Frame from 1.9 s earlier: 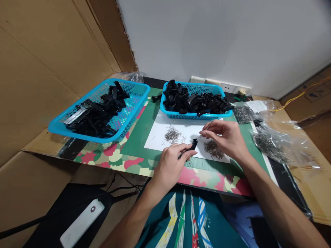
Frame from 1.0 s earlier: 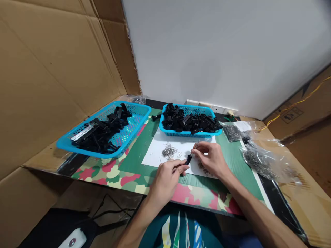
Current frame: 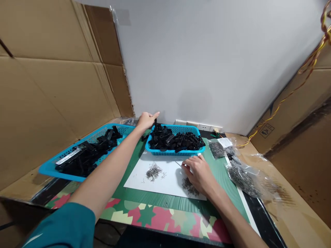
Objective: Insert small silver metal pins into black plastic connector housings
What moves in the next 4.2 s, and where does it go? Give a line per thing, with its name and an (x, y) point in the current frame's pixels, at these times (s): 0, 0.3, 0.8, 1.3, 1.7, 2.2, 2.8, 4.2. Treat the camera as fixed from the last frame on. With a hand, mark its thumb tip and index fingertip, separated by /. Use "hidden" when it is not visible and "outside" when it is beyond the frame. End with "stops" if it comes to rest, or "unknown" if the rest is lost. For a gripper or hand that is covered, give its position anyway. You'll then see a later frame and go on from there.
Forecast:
black plastic connector housing: hidden hidden hidden hidden hidden (118, 136) (115, 130) (157, 168)
left hand: (161, 113)/(153, 122) (165, 121)/(158, 124) (161, 123)/(158, 120) (149, 122)/(147, 120) (123, 135)/(118, 137) (117, 135)/(115, 135) (115, 124)/(118, 122) (166, 164)/(164, 172)
right hand: (183, 164)/(183, 170) (183, 165)/(184, 170) (183, 166)/(184, 172) (184, 167)/(184, 173) (180, 169)/(179, 174) (172, 173)/(168, 174) (170, 174)/(169, 178) (165, 171)/(165, 174)

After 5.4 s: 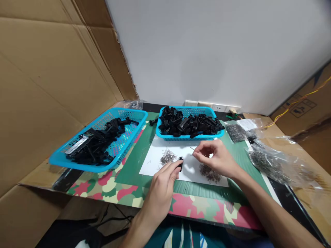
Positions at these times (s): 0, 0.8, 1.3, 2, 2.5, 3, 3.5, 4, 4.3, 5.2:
thin silver metal pick tool: (193, 149) (193, 150) (192, 150) (192, 151) (192, 151) (192, 151) (188, 150) (187, 150) (186, 150) (191, 151)
left hand: (180, 167)/(186, 161) (186, 173)/(188, 163) (185, 172)/(189, 164) (185, 170)/(191, 167) (185, 171)/(191, 163) (183, 172)/(188, 163) (178, 175)/(181, 163) (178, 175)/(184, 163) (178, 175)/(184, 164) (183, 172)/(189, 163)
right hand: (193, 154)/(195, 158) (192, 160)/(193, 165) (193, 160)/(194, 164) (193, 161)/(196, 165) (193, 161)/(197, 167) (193, 161)/(192, 167) (190, 159)/(188, 163) (190, 159)/(190, 165) (188, 159)/(190, 164) (193, 161)/(195, 166)

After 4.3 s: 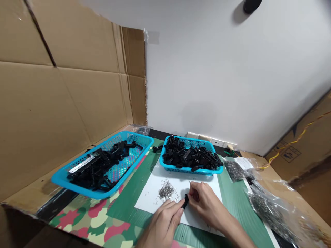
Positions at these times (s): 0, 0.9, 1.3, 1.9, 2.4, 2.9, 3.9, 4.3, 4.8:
black plastic connector housing: (185, 202) (189, 203) (190, 204) (188, 204) (189, 205) (189, 204) (185, 194) (187, 195) (186, 197)
thin silver metal pick tool: (190, 183) (196, 186) (196, 186) (198, 186) (204, 178) (198, 192) (198, 224) (199, 233) (203, 228)
left hand: (181, 212)/(187, 200) (187, 209)/(193, 199) (189, 209)/(194, 199) (190, 210)/(194, 200) (190, 209)/(195, 200) (190, 209)/(193, 198) (185, 208)/(183, 188) (185, 209)/(185, 189) (186, 212)/(181, 204)
right hand: (192, 195)/(193, 201) (197, 198)/(199, 204) (197, 198)/(201, 206) (203, 189)/(204, 190) (208, 184)/(205, 184) (197, 195)/(197, 197) (195, 206)/(190, 212) (193, 211)/(188, 213) (192, 210)/(186, 216)

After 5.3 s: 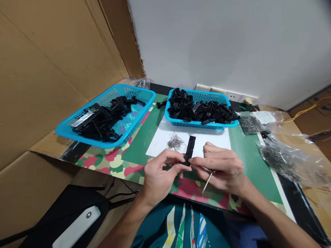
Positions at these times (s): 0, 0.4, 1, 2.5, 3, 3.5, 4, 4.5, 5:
black plastic connector housing: (189, 150) (191, 152) (191, 153) (188, 156) (191, 157) (189, 159) (187, 161) (189, 148) (186, 142)
thin silver metal pick tool: (207, 182) (208, 186) (210, 188) (205, 163) (201, 154) (197, 145) (193, 151) (208, 127) (206, 131)
left hand: (187, 163)/(183, 163) (191, 165)/(187, 165) (192, 167)/(187, 166) (190, 159)/(189, 156) (188, 160)/(188, 163) (189, 162)/(191, 163) (186, 162)/(187, 167) (185, 153)/(182, 152) (184, 151)/(185, 148)
right hand: (197, 166)/(189, 167) (200, 166)/(194, 165) (204, 166)/(195, 169) (200, 154)/(198, 158) (199, 148)/(193, 147) (189, 153)/(191, 154) (190, 154)/(192, 160) (215, 132)/(208, 132) (203, 132)/(201, 133)

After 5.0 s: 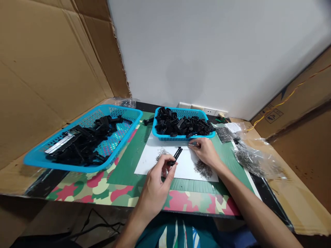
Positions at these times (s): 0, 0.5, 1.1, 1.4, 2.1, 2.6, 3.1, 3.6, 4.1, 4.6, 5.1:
black plastic connector housing: (175, 156) (173, 157) (164, 152) (165, 152) (166, 154) (167, 155) (178, 159) (178, 168) stops
thin silver metal pick tool: (192, 144) (190, 157) (188, 155) (183, 155) (182, 154) (177, 154) (193, 155) (187, 160) stops
left hand: (174, 165)/(175, 162) (174, 166)/(179, 163) (165, 160)/(169, 159) (165, 160)/(169, 160) (168, 163)/(172, 164) (171, 162)/(173, 163) (176, 168)/(182, 164) (181, 171)/(182, 164) (182, 172)/(184, 169) stops
right hand: (190, 146)/(188, 146) (193, 153)/(191, 156) (196, 155)/(191, 157) (182, 158)/(180, 160) (177, 158)/(179, 162) (171, 157)/(174, 160) (185, 160)/(187, 160) (188, 162)/(186, 164) (186, 161)/(185, 163) (185, 161)/(185, 163) (186, 162)/(189, 165)

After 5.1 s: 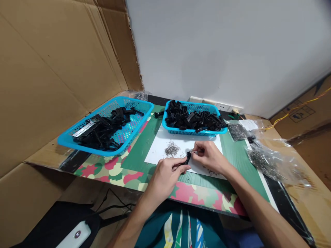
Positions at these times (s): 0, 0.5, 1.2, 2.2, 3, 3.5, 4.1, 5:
right hand: (193, 156)/(196, 158) (195, 157)/(195, 158) (195, 157)/(198, 160) (195, 157)/(197, 160) (195, 156)/(196, 158) (194, 156)/(198, 160) (192, 150)/(193, 154) (192, 153)/(190, 155)

